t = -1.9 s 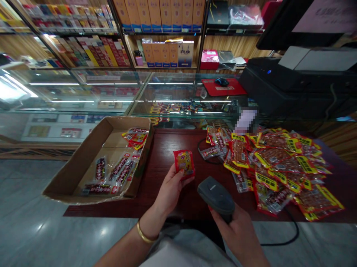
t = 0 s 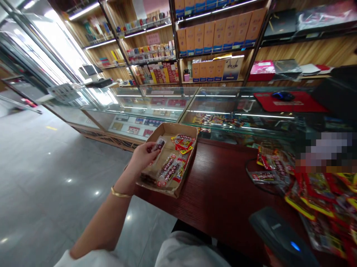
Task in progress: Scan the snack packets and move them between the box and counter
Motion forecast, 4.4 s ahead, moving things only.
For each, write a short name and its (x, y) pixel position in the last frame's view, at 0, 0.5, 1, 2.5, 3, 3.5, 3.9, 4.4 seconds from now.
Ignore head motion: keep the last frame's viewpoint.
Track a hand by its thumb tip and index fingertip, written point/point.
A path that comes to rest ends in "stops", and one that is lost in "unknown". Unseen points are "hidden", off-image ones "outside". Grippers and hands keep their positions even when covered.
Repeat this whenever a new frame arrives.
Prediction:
dark gray barcode scanner: hidden (297, 249) (278, 239) hidden hidden (282, 239) (272, 252) (269, 246)
clear packet of dark snack: (157, 147) (227, 184) (224, 188) hidden hidden hidden hidden hidden
clear packet of dark snack: (150, 179) (150, 179) (150, 179) (150, 179) (155, 179) (205, 172) (226, 182) (229, 185)
left hand: (161, 151)/(160, 146) (233, 191)/(235, 180) (223, 196)/(235, 187) (210, 167)/(216, 160) (148, 179)/(153, 175) (209, 175)/(211, 170) (233, 184)/(233, 181) (234, 186)/(235, 185)

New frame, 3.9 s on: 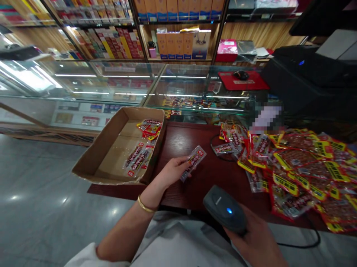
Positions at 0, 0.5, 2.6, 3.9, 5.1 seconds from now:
dark gray barcode scanner: (225, 208) (223, 205) hidden (218, 198) (277, 218)
clear packet of dark snack: (133, 155) (133, 155) (166, 149) (196, 157) (259, 160)
left hand: (195, 163)/(197, 160) (197, 164)/(199, 162) (164, 146)/(166, 139) (200, 155)/(205, 151) (254, 164)/(260, 158)

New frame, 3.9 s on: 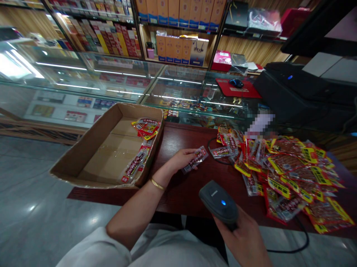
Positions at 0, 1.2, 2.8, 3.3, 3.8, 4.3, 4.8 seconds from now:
dark gray barcode scanner: (218, 202) (276, 222) hidden hidden hidden (245, 216) (227, 208)
clear packet of dark snack: (195, 159) (259, 163) hidden hidden hidden hidden hidden
clear packet of dark snack: hidden hidden hidden (140, 141) (171, 142) (188, 171) (187, 160)
left hand: (200, 157)/(204, 153) (253, 167)/(258, 161) (139, 135)/(149, 121) (126, 151)/(139, 140) (163, 162)/(168, 152) (170, 175)/(178, 162) (187, 169)/(191, 163)
right hand: (219, 213)/(216, 207) (270, 231)/(266, 226) unknown

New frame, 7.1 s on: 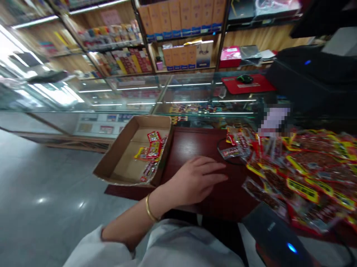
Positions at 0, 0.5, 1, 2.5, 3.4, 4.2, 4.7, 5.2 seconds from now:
dark gray barcode scanner: (274, 237) hidden hidden (232, 202) hidden hidden (236, 207) (232, 207)
small red snack packet: (154, 150) (151, 148) (166, 145) (194, 157) hidden hidden hidden hidden
long yellow-ended snack packet: (145, 154) (145, 154) (145, 154) (145, 154) (145, 154) (139, 153) (201, 167) (199, 167)
left hand: (209, 181)/(227, 179) (155, 153)/(150, 146) (165, 150)/(169, 146) (195, 162)/(195, 154) (189, 162)/(203, 155) (132, 157)/(131, 154) (199, 174)/(203, 168) (196, 166)/(200, 166)

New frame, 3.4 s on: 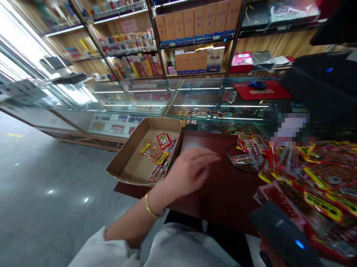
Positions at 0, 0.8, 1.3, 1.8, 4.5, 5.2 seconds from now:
dark gray barcode scanner: hidden hidden (252, 219) (246, 218) (257, 226) (252, 219)
long yellow-ended snack packet: (155, 154) (152, 153) (214, 172) (212, 172) (280, 201) (280, 201)
small red snack packet: (163, 140) (163, 140) (163, 140) (163, 140) (176, 146) (204, 167)
left hand: (205, 166)/(219, 160) (146, 157)/(144, 154) (212, 180)/(216, 174) (209, 171)/(212, 171) (172, 154)/(180, 145) (206, 164)/(203, 160)

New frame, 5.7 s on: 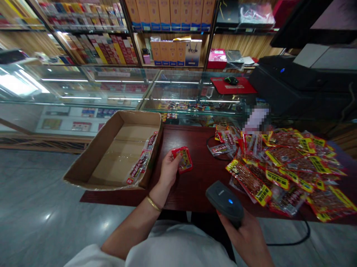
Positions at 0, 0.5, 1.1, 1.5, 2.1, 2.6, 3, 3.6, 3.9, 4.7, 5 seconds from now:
dark gray barcode scanner: (224, 201) (222, 201) (251, 207) (265, 214) (222, 199) (223, 200) (231, 201) (231, 202) (233, 204) (260, 218) (275, 226)
small red snack packet: (182, 159) (181, 159) (214, 166) (252, 169) (253, 172) (253, 172) (253, 172) (253, 172) (253, 172) (253, 172) hidden
clear packet of dark snack: (137, 168) (137, 168) (137, 168) (137, 168) (137, 168) (134, 150) (187, 167) (183, 169) (182, 168) (242, 166) hidden
left hand: (184, 154)/(180, 152) (183, 154)/(181, 152) (213, 161)/(210, 155) (251, 179)/(254, 158) (132, 155)/(130, 151) (138, 155)/(138, 151) (190, 175)/(195, 162) (180, 178)/(190, 163) (178, 177)/(187, 163) (237, 168)/(255, 170) (263, 175)/(274, 171)
right hand: (221, 213)/(220, 207) (221, 212)/(220, 206) (247, 218)/(243, 214) (257, 222)/(254, 223) (217, 211)/(217, 205) (217, 210)/(218, 205) (226, 213)/(224, 206) (226, 216)/(225, 208) (229, 218)/(227, 213) (255, 227)/(250, 225) (268, 234)/(263, 231)

